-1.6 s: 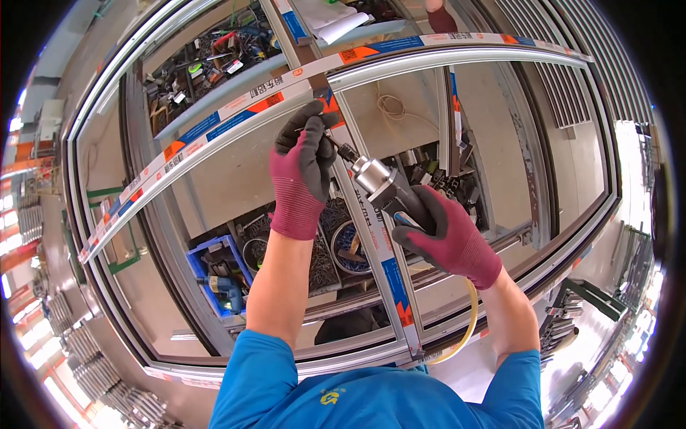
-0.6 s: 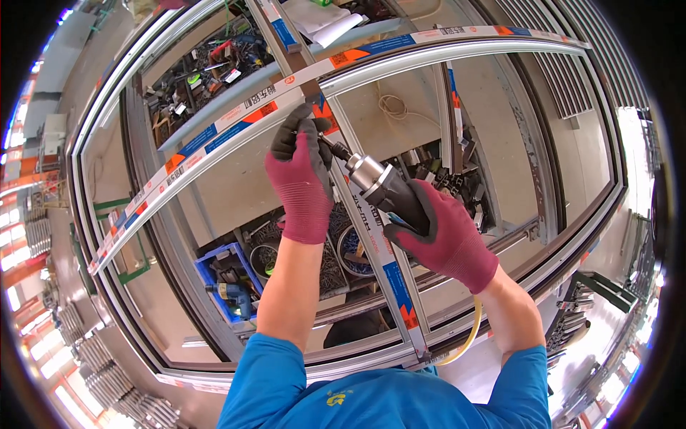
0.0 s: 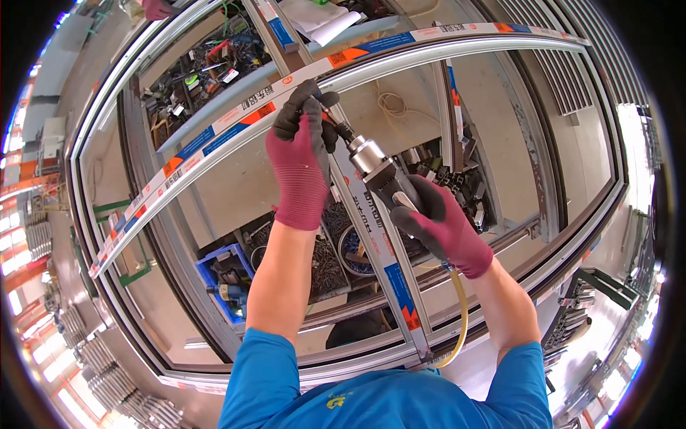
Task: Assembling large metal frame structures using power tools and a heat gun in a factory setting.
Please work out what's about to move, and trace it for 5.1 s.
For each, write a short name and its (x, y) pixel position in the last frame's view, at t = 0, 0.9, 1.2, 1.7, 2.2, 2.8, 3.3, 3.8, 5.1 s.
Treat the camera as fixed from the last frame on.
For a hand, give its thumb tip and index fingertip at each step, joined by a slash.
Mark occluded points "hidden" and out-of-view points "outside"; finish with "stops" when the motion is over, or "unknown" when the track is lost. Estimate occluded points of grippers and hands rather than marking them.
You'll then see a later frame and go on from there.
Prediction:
pneumatic screwdriver with yellow hose: (381, 175) (371, 145) (366, 145) (362, 137) (386, 179) (385, 187) (392, 162) (373, 144) (368, 139)
left hand: (310, 104)/(313, 90) (309, 135)/(332, 151) (320, 133)/(338, 149) (323, 134)/(340, 150) (292, 108)/(324, 120) (301, 102)/(328, 125) (322, 98)/(342, 120) (288, 154)/(301, 143) (320, 125)/(327, 139)
right hand: (396, 213)/(393, 195) (378, 173)/(382, 170) (371, 170)/(376, 170) (366, 162)/(370, 162) (402, 212)/(399, 190) (406, 232)/(405, 197) (402, 212)/(407, 179) (385, 179)/(390, 167) (372, 165)/(387, 166)

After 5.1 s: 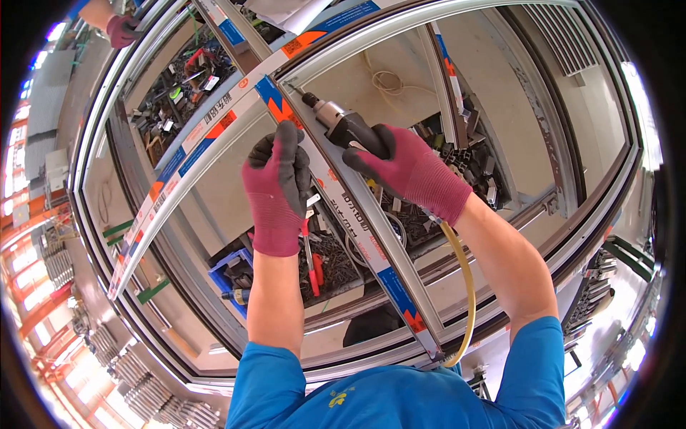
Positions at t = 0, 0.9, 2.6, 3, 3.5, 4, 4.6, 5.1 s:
pneumatic screwdriver with yellow hose: (347, 129) (380, 147) (350, 131) (350, 131) (343, 124) (386, 141) (491, 375) (423, 328)
thin aluminum strip with printed film: hidden hidden hidden hidden hidden hidden (326, 356) (321, 334)
left hand: (284, 125)/(299, 137) (264, 112)/(281, 127) (291, 121)/(292, 141) (291, 124)/(295, 136) (292, 126)/(296, 132) (267, 169)/(277, 176) (274, 276)/(271, 260) (334, 366)/(327, 355)
right hand: (354, 158)/(374, 155) (393, 186)/(395, 170) (359, 165)/(376, 156) (355, 162)/(373, 154) (346, 151)/(368, 152) (399, 172)/(398, 159) (505, 385)/(506, 354) (425, 314)/(418, 318)

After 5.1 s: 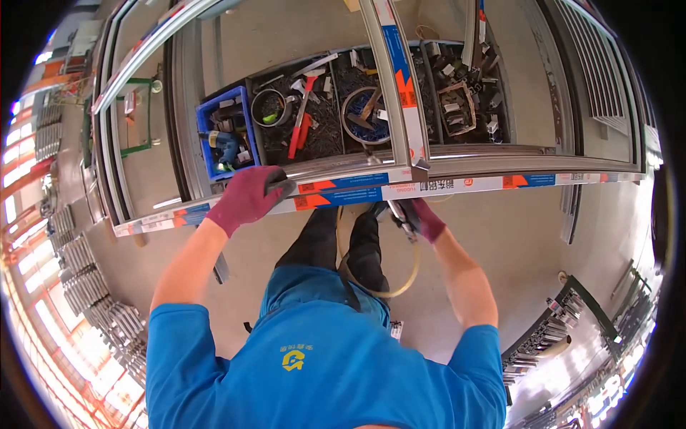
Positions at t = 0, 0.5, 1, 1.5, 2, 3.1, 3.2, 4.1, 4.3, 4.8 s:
pneumatic screwdriver with yellow hose: (397, 209) (335, 143) stops
thin aluminum strip with printed film: (281, 184) (265, 196) (257, 174) (254, 187) (229, 141) (242, 126) (246, 104) (291, 55) (289, 61) (219, 83)
thin aluminum strip with printed film: (166, 25) (166, 25) (166, 25) outside (177, 76) (247, 130) (251, 108) (291, 54) (289, 59) (216, 84)
left hand: (284, 186)/(281, 177) (280, 201)/(274, 184) (265, 178)/(254, 156) (256, 189)/(252, 159) (226, 140)/(216, 109) (333, 159)/(337, 141) (346, 141)/(348, 123) (220, 185)/(209, 178) (218, 186)/(208, 179) (214, 191)/(201, 184)
right hand: (402, 197)/(392, 202) (369, 192)/(360, 186) (211, 10)/outside outside (256, 53)/(266, 31) (433, 284)/(439, 251) (429, 266)/(439, 247) (299, 65)/(310, 61) (299, 69)/(312, 66) (284, 149)/(291, 130)

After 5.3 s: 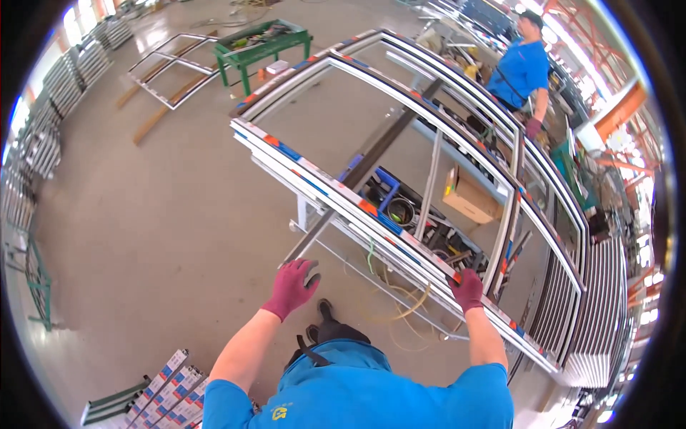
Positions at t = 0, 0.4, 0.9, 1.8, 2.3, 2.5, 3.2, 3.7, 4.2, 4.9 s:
aluminum window frame with crossbars: (517, 187) (506, 172) (448, 97) (303, 20) (248, 11) (234, 10) (197, 13) (178, 22) (170, 29) (174, 49)
left hand: (316, 279)/(314, 264) (284, 218)/(272, 201) (296, 129)/(311, 147) (185, 54)/(191, 65) (163, 43)/(169, 48) (159, 43)/(164, 47) (147, 43)/(149, 48) (138, 52)/(138, 55) (132, 65)/(133, 68) (136, 79)/(135, 83)
right hand: (449, 282)/(459, 275) (433, 262)/(442, 257) (331, 167)/(342, 163) (226, 93)/(234, 85) (176, 58)/(182, 53) (168, 53)/(172, 48) (145, 48)/(149, 47) (134, 55)/(136, 53) (129, 63)/(132, 62) (137, 84)/(140, 82)

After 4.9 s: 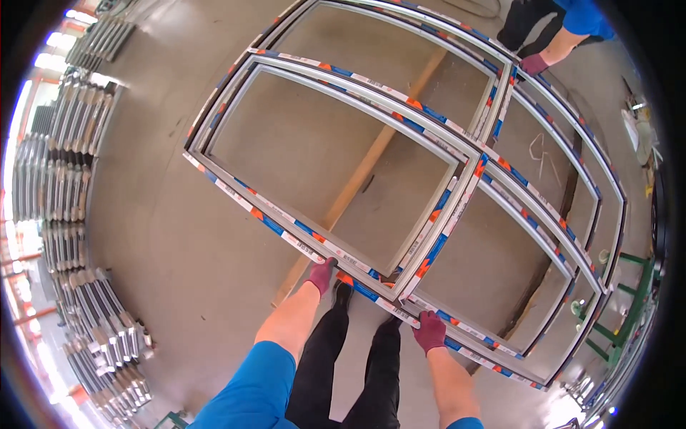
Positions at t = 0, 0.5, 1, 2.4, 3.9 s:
aluminum window frame with crossbars: (482, 153) (469, 166) (440, 136) stops
left hand: (335, 260)/(332, 263) (323, 268)/(324, 270) (310, 273)/(319, 276) (502, 428)/(500, 427) outside
right hand: (413, 328)/(423, 319) (410, 326)/(411, 317) (405, 337)/(416, 323) outside outside

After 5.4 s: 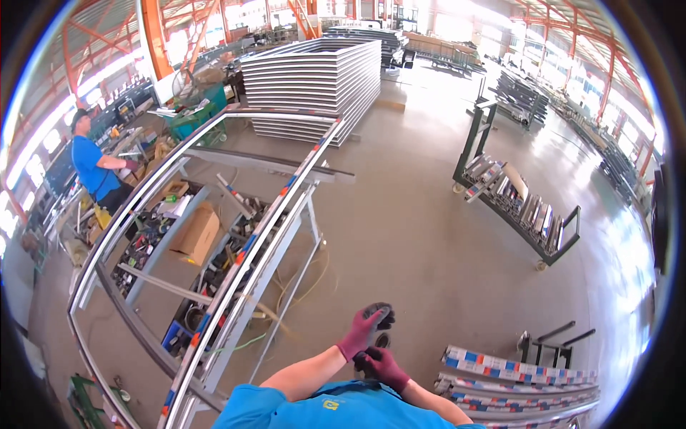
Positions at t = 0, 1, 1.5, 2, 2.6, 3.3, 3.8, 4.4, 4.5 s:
plain rectangular aluminum frame: (313, 47) (313, 47) (313, 47) (313, 47) (317, 58) (314, 60) (308, 61) (297, 47) (291, 46)
left hand: (384, 313)/(391, 309) (377, 122)/(377, 121) (362, 79)/(356, 73) (340, 56)/(333, 51) (332, 59)/(326, 58) (330, 55)/(323, 51) (330, 65)/(324, 62) (337, 83)/(325, 78) (338, 85)/(325, 82)
right hand: (362, 357)/(354, 354) (459, 226)/(460, 232) (415, 165)/(417, 167) (372, 109)/(372, 113) (347, 87)/(346, 90) (356, 49)/(350, 48) (355, 47)/(349, 47) (348, 27)/(343, 27) (346, 27)/(340, 27)

